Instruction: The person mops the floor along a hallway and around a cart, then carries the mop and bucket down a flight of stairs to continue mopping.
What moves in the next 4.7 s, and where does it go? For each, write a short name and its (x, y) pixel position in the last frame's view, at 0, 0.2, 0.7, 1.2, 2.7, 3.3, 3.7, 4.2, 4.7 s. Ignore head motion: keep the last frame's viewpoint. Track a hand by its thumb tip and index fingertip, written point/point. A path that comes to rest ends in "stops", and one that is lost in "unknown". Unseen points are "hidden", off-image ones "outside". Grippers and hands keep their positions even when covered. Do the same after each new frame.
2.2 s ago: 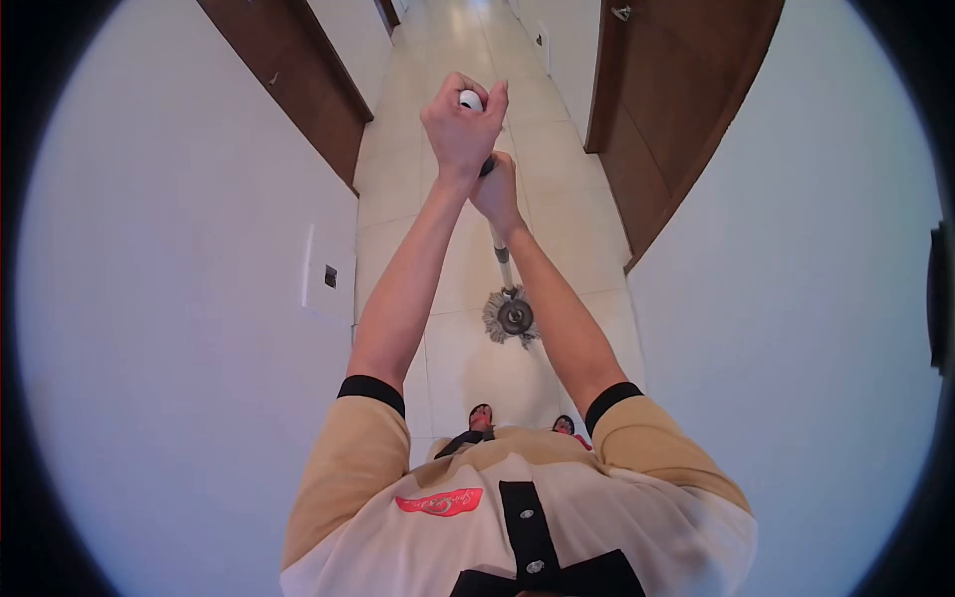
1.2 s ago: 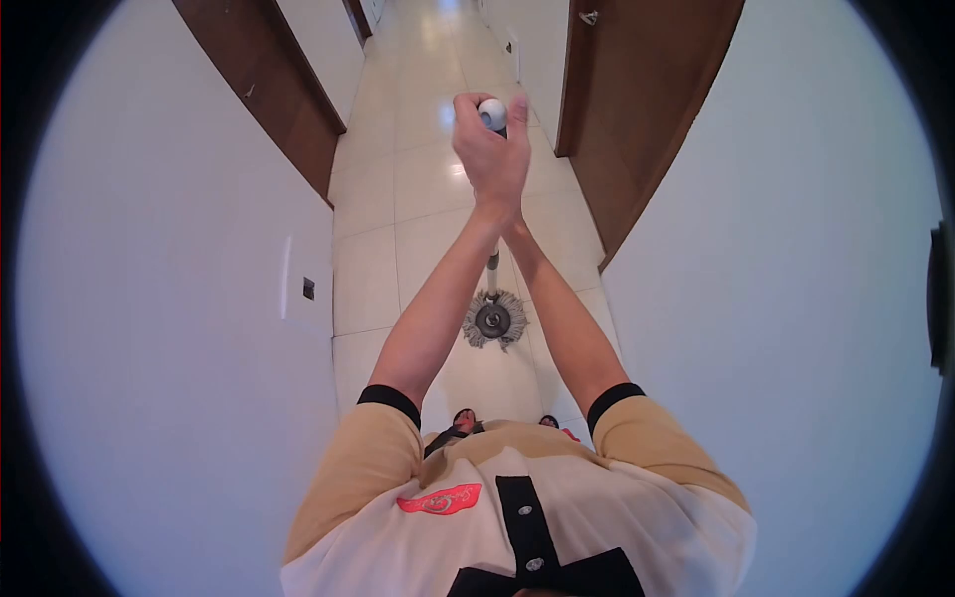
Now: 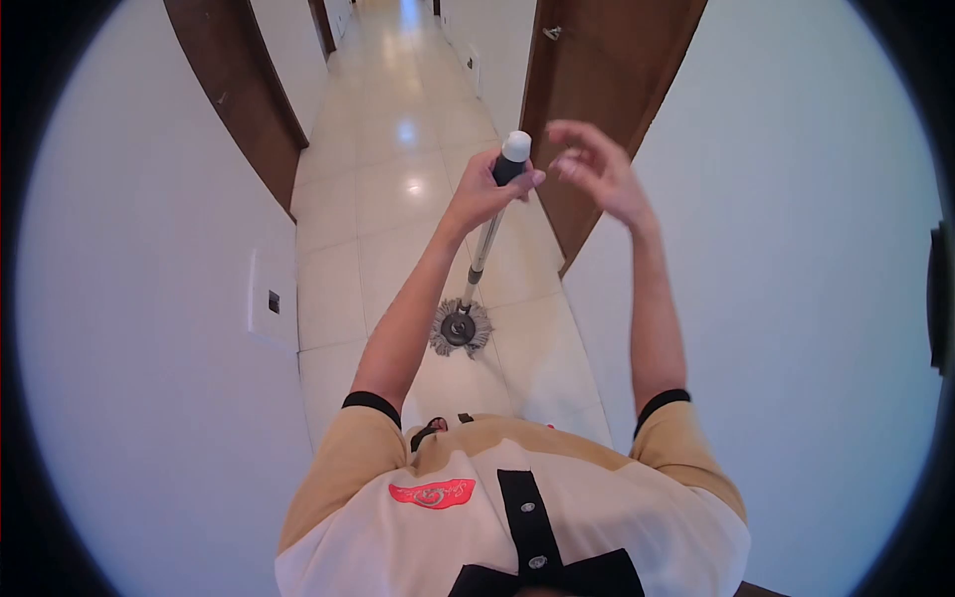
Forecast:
spin mop with metal handle and round gray head: (485, 243) (477, 257) (551, 196) (561, 192) (620, 340) (407, 394) (625, 385) (369, 444) (661, 462)
left hand: (540, 176)/(532, 172) (559, 183)/(550, 182) (581, 200)/(573, 195) (590, 206)/(583, 197) (627, 358)/(616, 348) (405, 410)/(405, 401) (633, 397)/(632, 391) (375, 451)/(372, 441) (659, 461)/(661, 455)
right hand: (563, 165)/(560, 132) (539, 156)/(534, 140) (557, 173)/(585, 173) (575, 165)/(603, 169) (781, 351)/(767, 374) (507, 409)/(497, 421) (802, 435)/(783, 466) (437, 482)/(441, 491) (798, 530)/(781, 551)

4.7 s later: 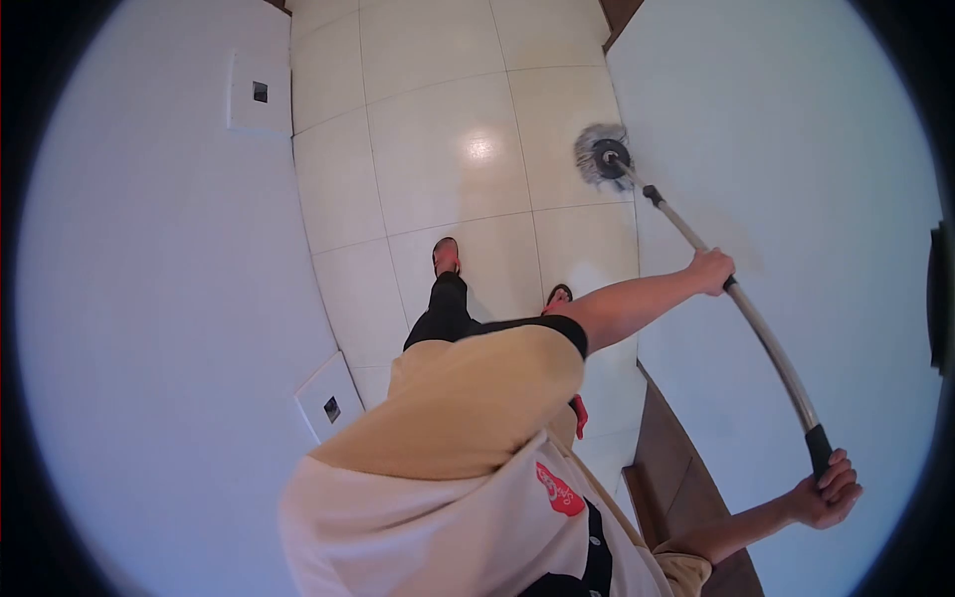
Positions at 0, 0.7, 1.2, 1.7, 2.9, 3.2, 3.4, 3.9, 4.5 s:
spin mop with metal handle and round gray head: (736, 291) (370, 140) (447, 258) (714, 342) (626, 434) (428, 400) (599, 437) (644, 483) (655, 489)
left hand: (719, 289)/(722, 281) (385, 143)/(386, 137) (444, 255)/(441, 248) (701, 327)/(704, 320) (610, 405)/(611, 393) (417, 357)/(414, 349) (574, 401)/(575, 390) (629, 448)/(636, 438) (635, 452)/(637, 444)
right hand: (860, 485)/(835, 501) (470, 177)/(458, 206) (620, 318)/(611, 339) (820, 509)/(798, 521) (790, 548)/(771, 554) (552, 504)/(552, 507) (736, 550)/(722, 547) (745, 592)/(733, 595) (734, 579)/(725, 577)

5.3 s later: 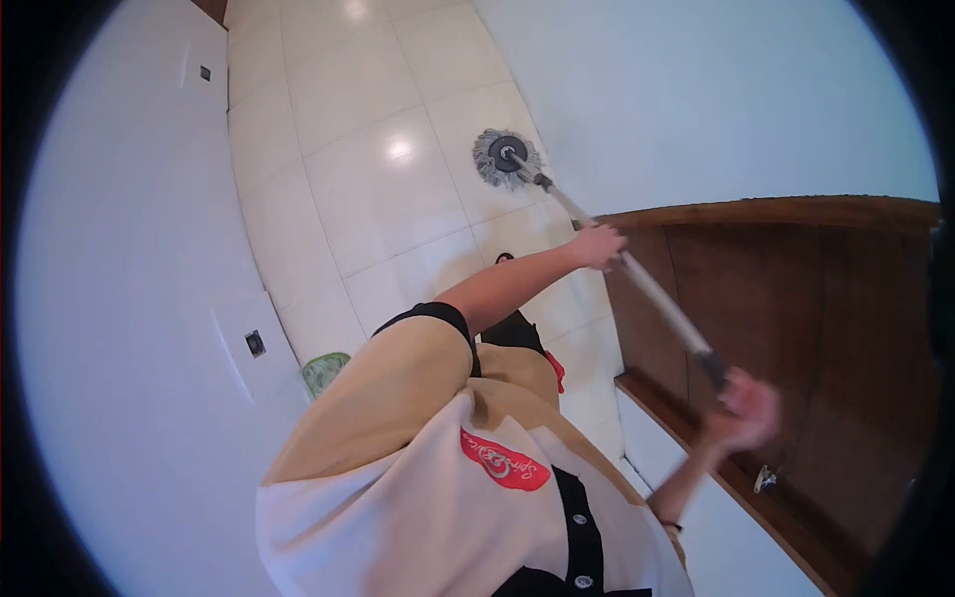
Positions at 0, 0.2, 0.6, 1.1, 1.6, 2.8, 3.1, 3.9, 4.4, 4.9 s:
spin mop with metal handle and round gray head: (628, 263) (624, 289) (630, 272) (617, 315) (572, 269) (497, 338) (465, 371) (449, 454) (651, 480) (543, 499)
left hand: (610, 266)/(619, 248) (608, 281)/(611, 273) (671, 340)/(670, 330) (600, 304)/(601, 300) (576, 272)/(574, 260) (492, 332)/(490, 316) (447, 353)/(445, 350) (437, 413)/(436, 407) (644, 456)/(645, 446) (530, 465)/(529, 460)
right hand: (776, 396)/(756, 407) (777, 444)/(751, 463) unknown

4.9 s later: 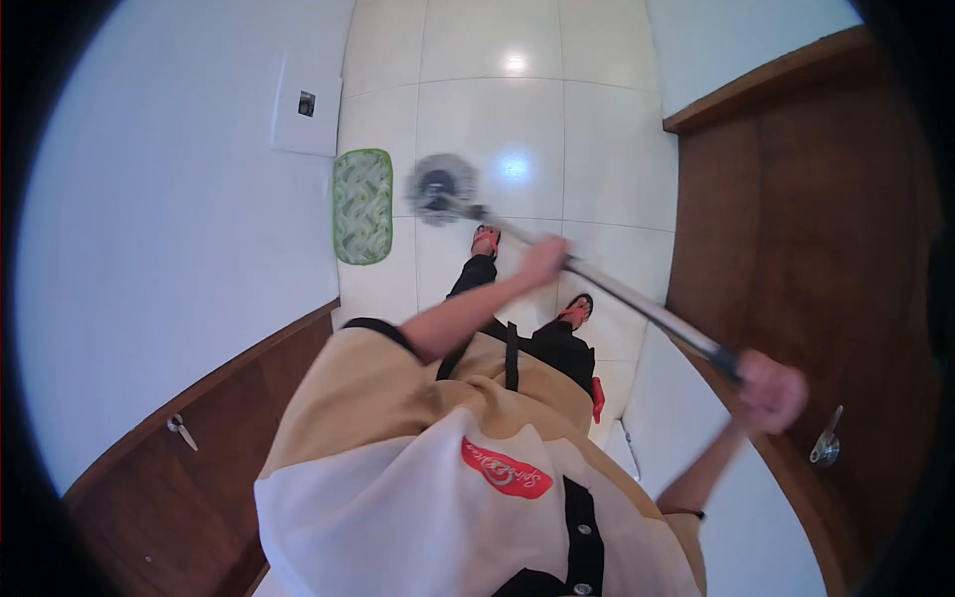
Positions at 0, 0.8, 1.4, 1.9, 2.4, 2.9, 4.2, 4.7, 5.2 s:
spin mop with metal handle and round gray head: (575, 264) (695, 413) (594, 422) (622, 457) (590, 461) (607, 509) (649, 471) (655, 479) (625, 565)
left hand: (558, 262)/(560, 253) (687, 391)/(694, 381) (583, 385)/(585, 380) (615, 431)/(618, 424) (575, 418)/(576, 414) (608, 481)/(610, 478) (644, 446)/(658, 435) (637, 450)/(658, 443) (631, 539)/(635, 531)
right hand: (800, 390)/(778, 384) (781, 582)/(758, 590) (691, 550)/(681, 538) (729, 578)/(713, 583) (675, 564)/(669, 554) outside (642, 520)/(637, 516) (648, 542)/(642, 542) outside

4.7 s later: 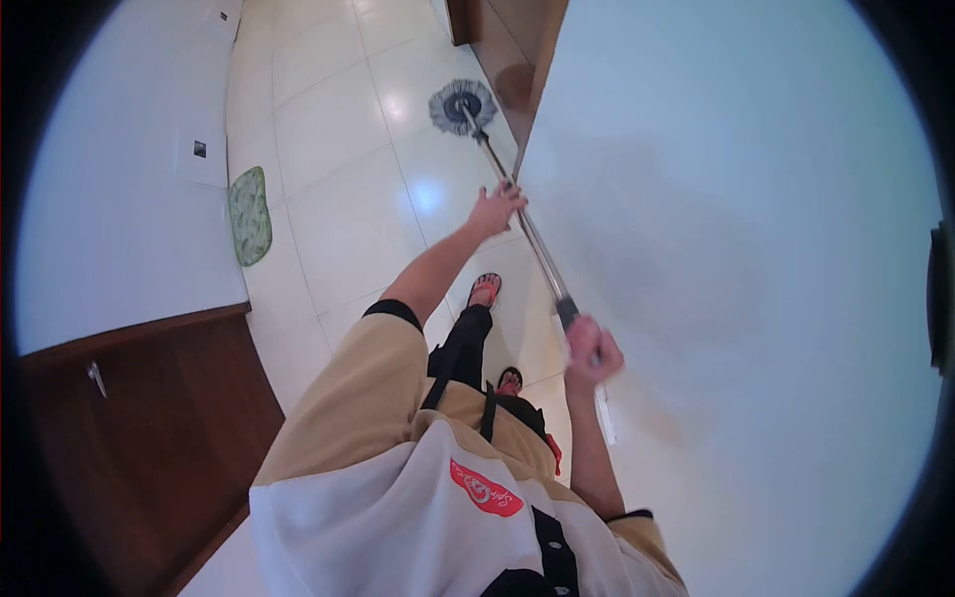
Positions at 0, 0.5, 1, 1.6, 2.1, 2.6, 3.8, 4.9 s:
spin mop with metal handle and round gray head: (522, 216) (587, 416) (297, 361) (496, 433) (315, 402) (513, 455) (556, 561) (262, 494)
left hand: (507, 232)/(525, 203) (604, 390)/(601, 368) (348, 349)/(335, 338) (524, 409)/(529, 399) (345, 386)/(342, 373) (520, 431)/(521, 422) (576, 514)/(580, 511) (287, 458)/(279, 457)
right hand: (590, 327)/(580, 338) outside (364, 501)/(370, 504) outside (423, 500)/(424, 495) (699, 595)/(684, 589) outside (258, 538)/(273, 551)

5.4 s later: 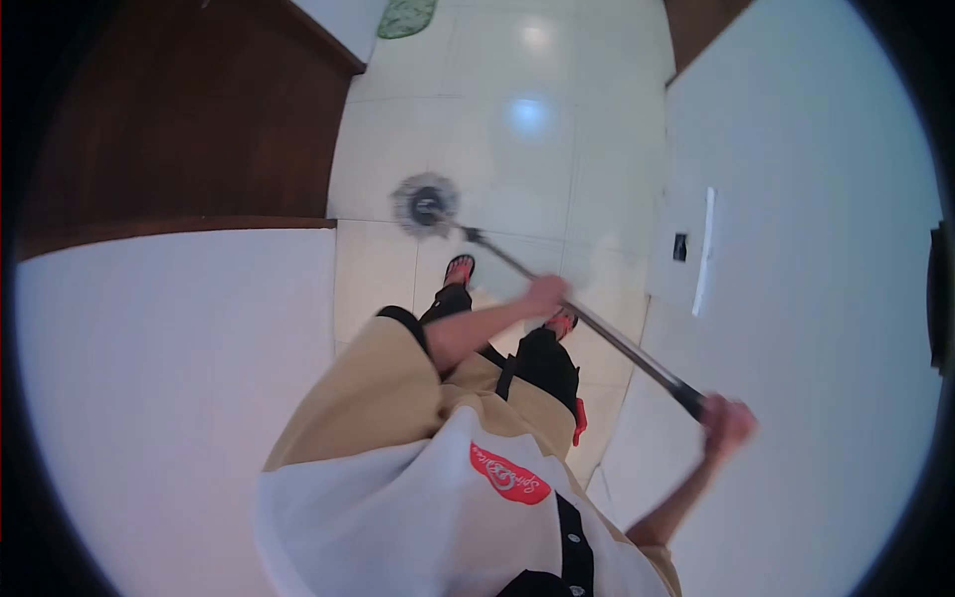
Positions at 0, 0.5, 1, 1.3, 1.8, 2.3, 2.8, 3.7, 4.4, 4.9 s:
spin mop with metal handle and round gray head: (576, 310) (661, 359) (482, 365) (666, 471) (471, 420) (637, 522) (503, 470) (614, 546) (583, 568) (534, 574)
left hand: (554, 303)/(559, 295) (656, 364)/(654, 352) (466, 336)/(470, 328) (658, 448)/(664, 439) (463, 387)/(466, 376) (631, 497)/(635, 493) (495, 430)/(500, 421) (613, 521)/(616, 517) (579, 533)/(581, 531) (536, 544)/(542, 540)
right hand: (730, 404)/(717, 415) (801, 518)/(778, 536) (581, 475)/(569, 473) outside (570, 533)/(563, 533) outside (604, 572)/(598, 569) outside outside outside

